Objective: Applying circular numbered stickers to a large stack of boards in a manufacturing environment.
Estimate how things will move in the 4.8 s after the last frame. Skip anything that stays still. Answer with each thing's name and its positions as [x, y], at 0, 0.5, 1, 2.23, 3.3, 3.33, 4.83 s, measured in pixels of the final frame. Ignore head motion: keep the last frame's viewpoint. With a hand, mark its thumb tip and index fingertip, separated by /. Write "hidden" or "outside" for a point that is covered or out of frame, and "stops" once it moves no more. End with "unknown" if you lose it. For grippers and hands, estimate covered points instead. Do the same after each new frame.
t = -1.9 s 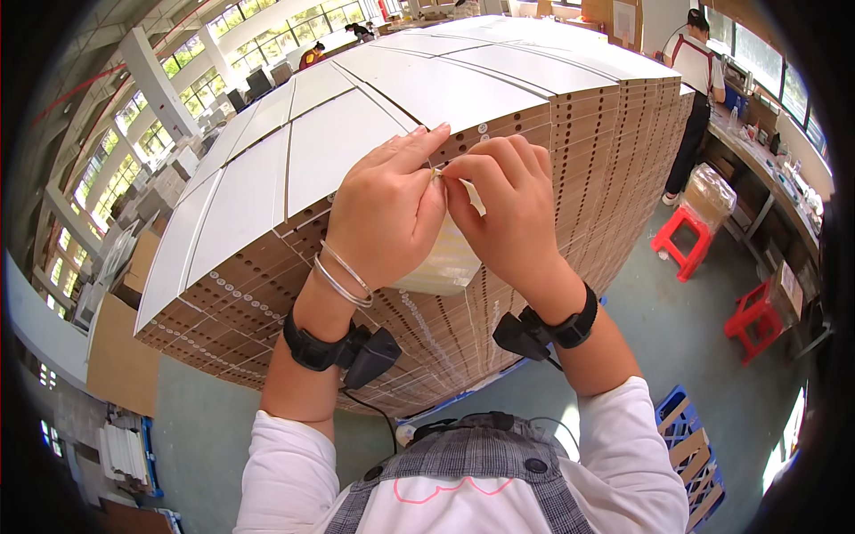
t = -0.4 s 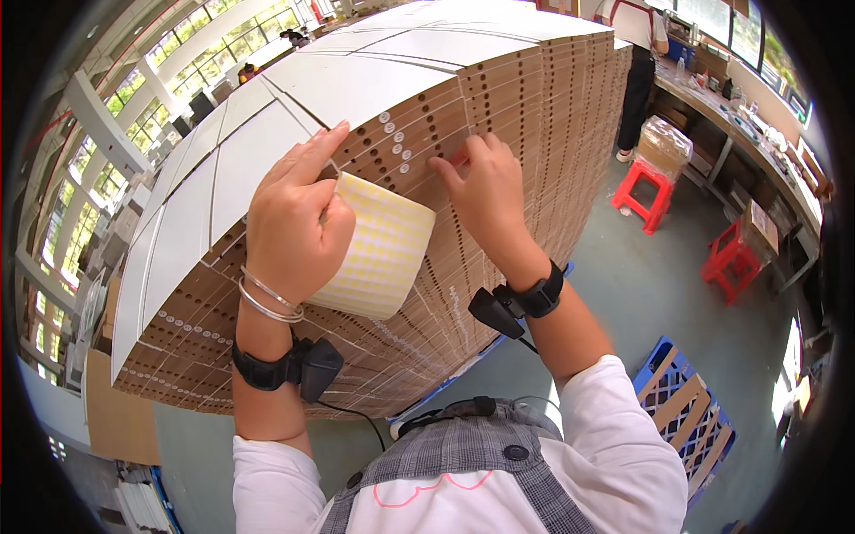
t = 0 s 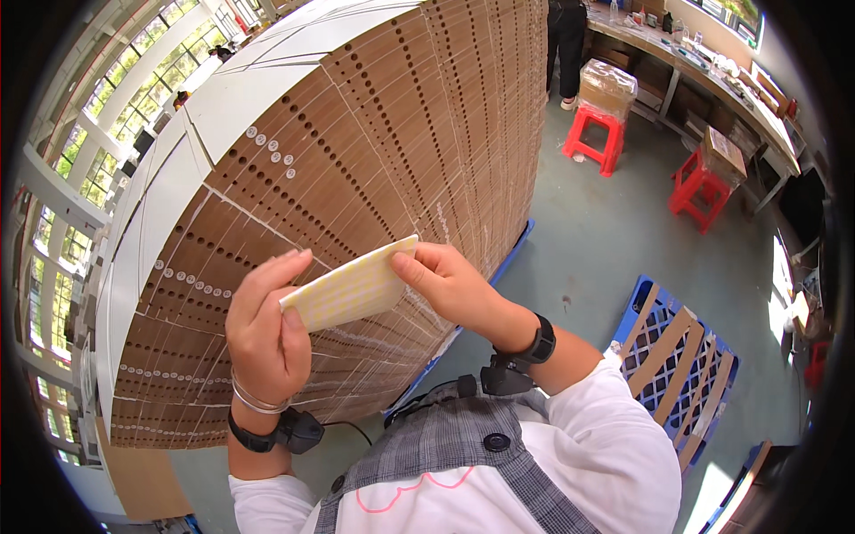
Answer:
sheet of numbered stickers with yellow backing: [350, 286] [405, 301] [400, 291] [396, 284] [402, 303] [401, 301] hidden
left hand: [287, 305]/[295, 290] [363, 331]/[352, 299] [394, 331]/[387, 305] [391, 316]/[383, 287] [385, 312]/[385, 303] [379, 310]/[378, 302] unknown
right hand: [391, 256]/[375, 272] [445, 291]/[432, 300] [447, 306]/[434, 305] [443, 299]/[433, 274] [421, 300]/[421, 291] [421, 297]/[422, 288] [320, 176]/[329, 174]

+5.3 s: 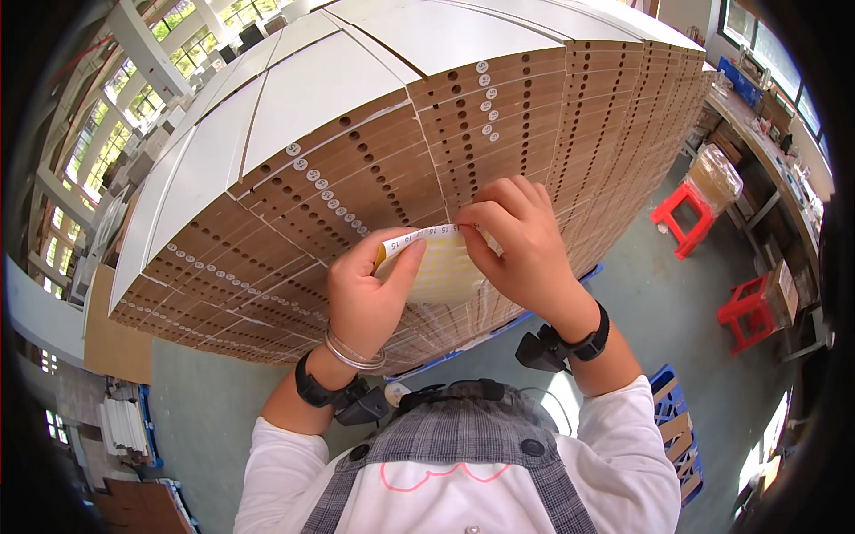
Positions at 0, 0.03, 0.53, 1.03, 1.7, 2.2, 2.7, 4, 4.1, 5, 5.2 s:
left hand: [418, 246]/[412, 235] [419, 246]/[413, 235] [414, 238]/[410, 230] [413, 241]/[407, 232] [411, 242]/[406, 233] [414, 246]/[410, 238] [410, 244]/[405, 235] [402, 243]/[399, 236] [402, 244]/[398, 236] [399, 251]/[394, 242] [400, 253]/[395, 244]
right hand: [470, 228]/[471, 221] [470, 230]/[471, 222] [495, 168]/[502, 167] [501, 155]/[512, 161] [483, 225]/[484, 218] [482, 232]/[482, 224] [503, 179]/[510, 177] [488, 213]/[494, 209] [491, 192]/[500, 191] [487, 235]/[488, 231] [491, 249]/[493, 243]

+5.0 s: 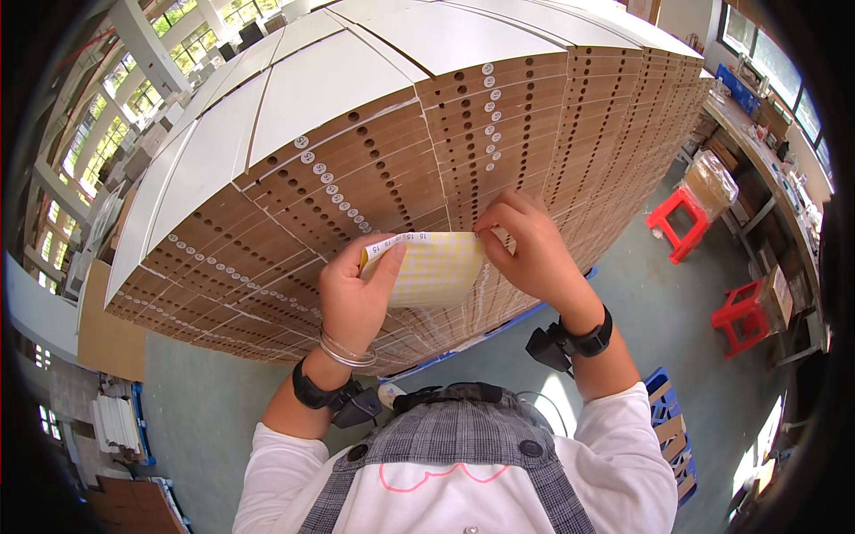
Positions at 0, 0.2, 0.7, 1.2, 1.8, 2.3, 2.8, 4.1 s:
sheet of numbered stickers with yellow backing: [430, 268] [431, 274] [428, 274] [426, 275] [413, 301] [408, 307] [404, 311] [410, 307]
left hand: [399, 248]/[394, 239] [400, 250]/[395, 241] [399, 252]/[396, 245] [393, 256]/[388, 249] [378, 291]/[374, 280] [373, 303]/[369, 294] [368, 307]/[363, 298] [376, 303]/[371, 293]
right hand: [486, 234]/[488, 230] [490, 247]/[492, 242] [497, 220]/[505, 218] [494, 180]/[501, 181] [622, 368]/[530, 395] [733, 491]/outside [717, 508]/outside [705, 467]/outside

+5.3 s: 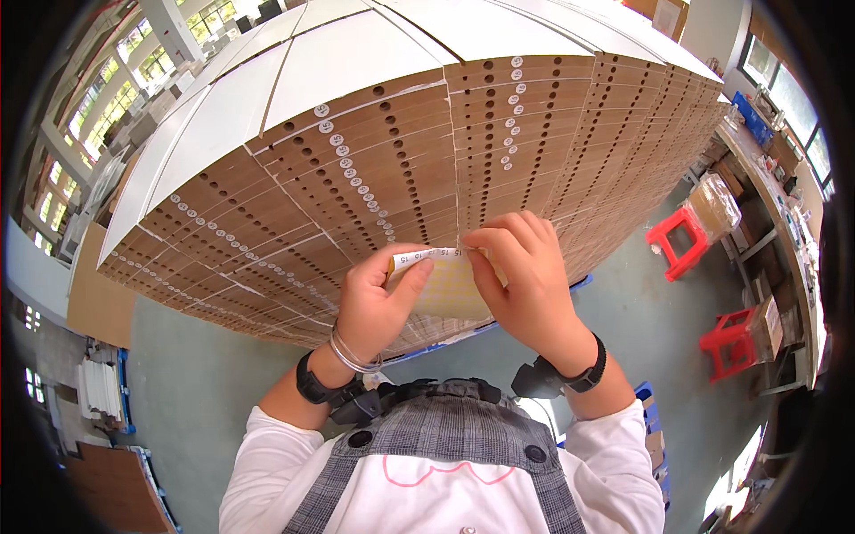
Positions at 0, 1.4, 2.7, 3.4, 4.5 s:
sheet of numbered stickers with yellow backing: [444, 282] [459, 277] [460, 279] [457, 285] [457, 289]
left hand: [427, 264]/[427, 254] [431, 253]/[429, 248] [434, 250]/[431, 247] [432, 244]/[429, 262] [442, 246]/[439, 255]
right hand: [477, 254]/[477, 242] [509, 190]/[521, 191] [508, 191]/[519, 194] [480, 235]/[488, 231] [460, 247]/[466, 240]

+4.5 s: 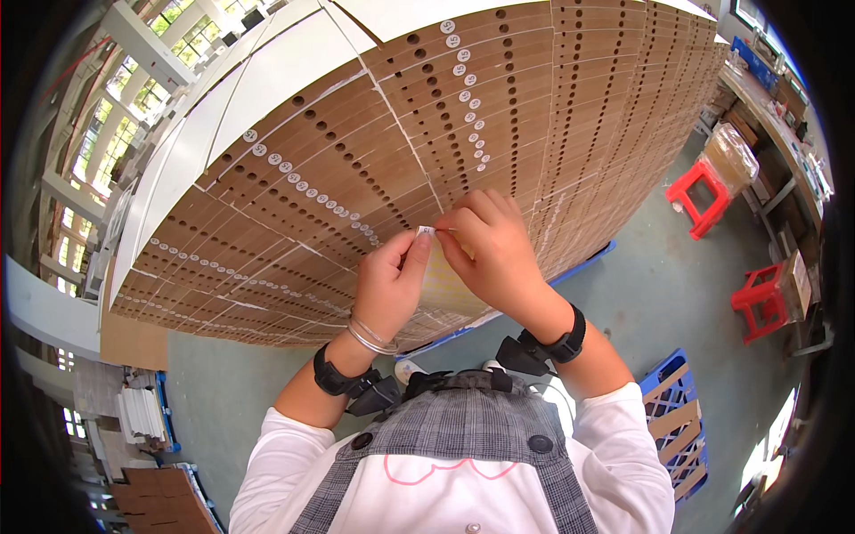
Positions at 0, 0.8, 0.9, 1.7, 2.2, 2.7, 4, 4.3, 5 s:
sheet of numbered stickers with yellow backing: [448, 280] [454, 276] [454, 276] [452, 295] [458, 285] [463, 264] [489, 284] [486, 287] [482, 302]
left hand: [426, 237]/[428, 245] [415, 236]/[418, 250] [416, 236]/[420, 248] [422, 243]/[427, 248] [421, 241]/[424, 247] [419, 260]/[427, 251] [479, 305]/[479, 277] [472, 298]/[470, 269] [458, 290]/[457, 285]
right hand: [445, 235]/[448, 229] [487, 178]/[498, 180] [490, 178]/[502, 180] [454, 239]/[460, 235] [480, 186]/[487, 187] [517, 241]/[510, 264] [531, 303]/[533, 283] [535, 298]/[540, 288] [516, 290]/[518, 289]

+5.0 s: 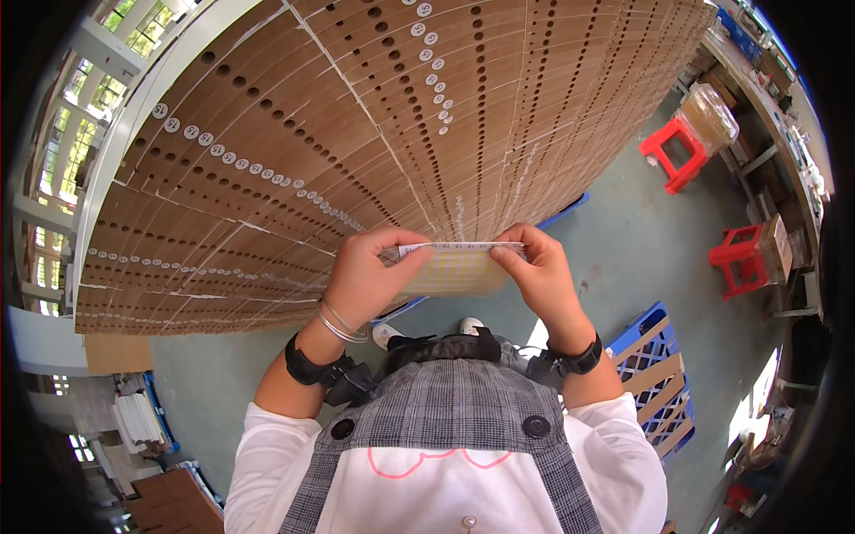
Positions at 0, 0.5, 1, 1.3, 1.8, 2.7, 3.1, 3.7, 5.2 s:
sheet of numbered stickers with yellow backing: [454, 266] [429, 268] [415, 252] [407, 250] [408, 247] [399, 241] [398, 239] [397, 242] hidden
left hand: [426, 254]/[424, 249] [413, 250]/[412, 242] [392, 229]/[393, 223] [385, 229]/[385, 222] [381, 226]/[381, 220] [374, 220]/[374, 216] stops
right hand: [491, 251]/[493, 248] [473, 235]/[471, 226] [460, 188]/[466, 180] [452, 142]/[461, 141] [464, 149]/[475, 151] [446, 154]/[455, 153] [456, 165]/[467, 165] [453, 177]/[460, 171] [452, 164]/[459, 163]

